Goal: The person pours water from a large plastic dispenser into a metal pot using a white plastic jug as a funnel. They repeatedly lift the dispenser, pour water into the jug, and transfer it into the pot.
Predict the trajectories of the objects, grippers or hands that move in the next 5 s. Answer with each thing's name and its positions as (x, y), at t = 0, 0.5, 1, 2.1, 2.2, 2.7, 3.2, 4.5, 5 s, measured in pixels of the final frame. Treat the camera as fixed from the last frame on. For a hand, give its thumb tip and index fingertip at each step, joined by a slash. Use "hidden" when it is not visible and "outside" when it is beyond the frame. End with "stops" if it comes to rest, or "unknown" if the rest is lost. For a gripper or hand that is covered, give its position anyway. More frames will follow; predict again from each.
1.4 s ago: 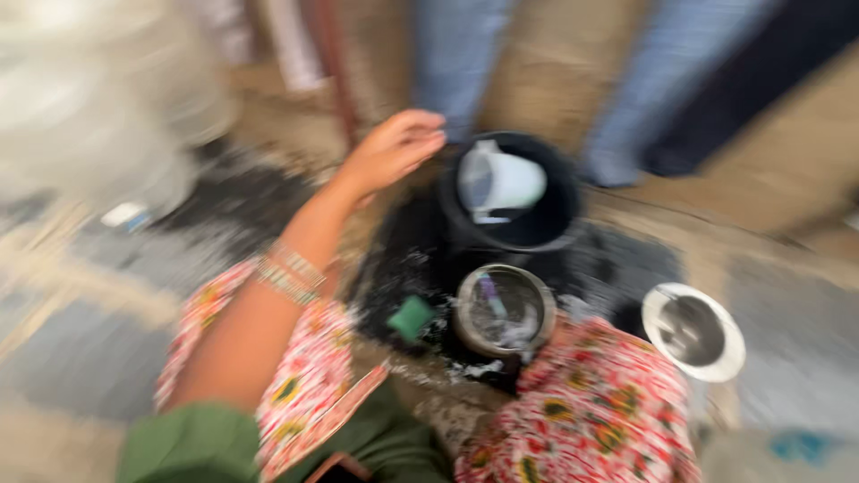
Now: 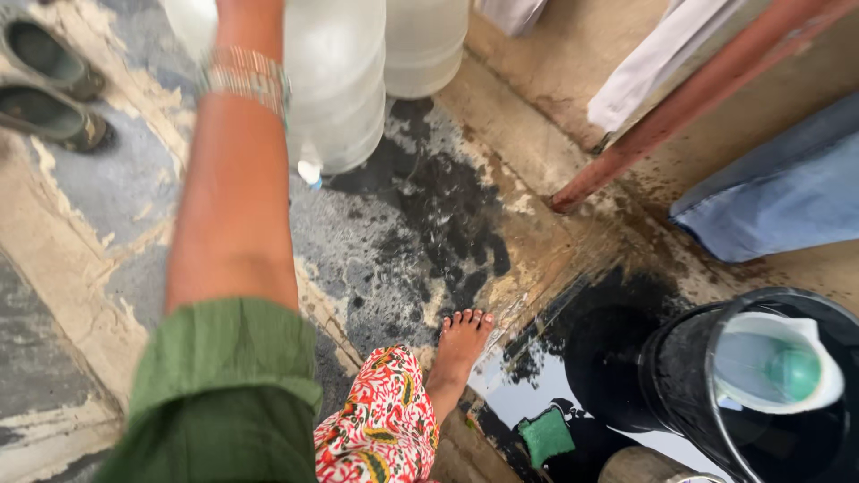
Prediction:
large translucent plastic water dispenser with tap: hidden (442, 216) (709, 436) outside outside outside outside outside outside
right hand: (749, 463)/(768, 437) outside outside (612, 461)/(614, 459) (601, 462)/(604, 458) (657, 461)/(642, 453) outside outside outside

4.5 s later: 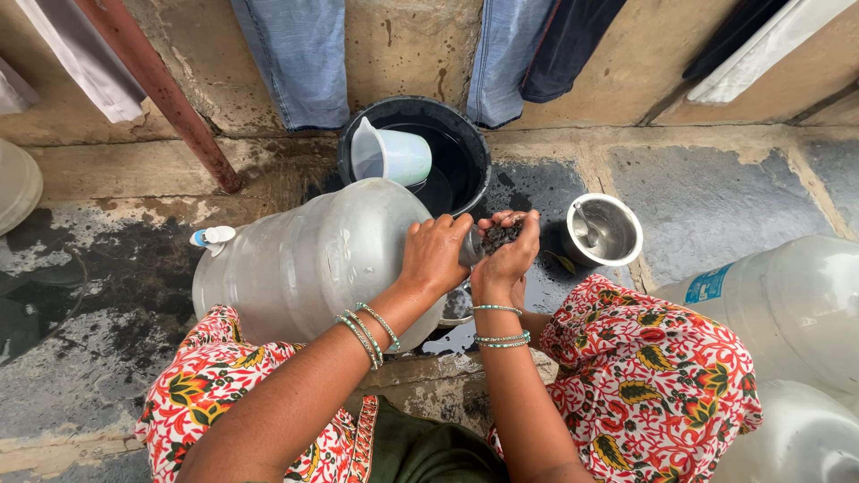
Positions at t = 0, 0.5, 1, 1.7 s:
large translucent plastic water dispenser with tap: (326, 266) (323, 265) (321, 268) (311, 243)
left hand: (471, 263)/(466, 229) (467, 265)/(467, 226) (462, 267)/(461, 223) (407, 247)/(402, 198)
right hand: (537, 217)/(514, 223) (519, 226)/(504, 217) (536, 209)/(522, 213) (402, 278)/(416, 276)

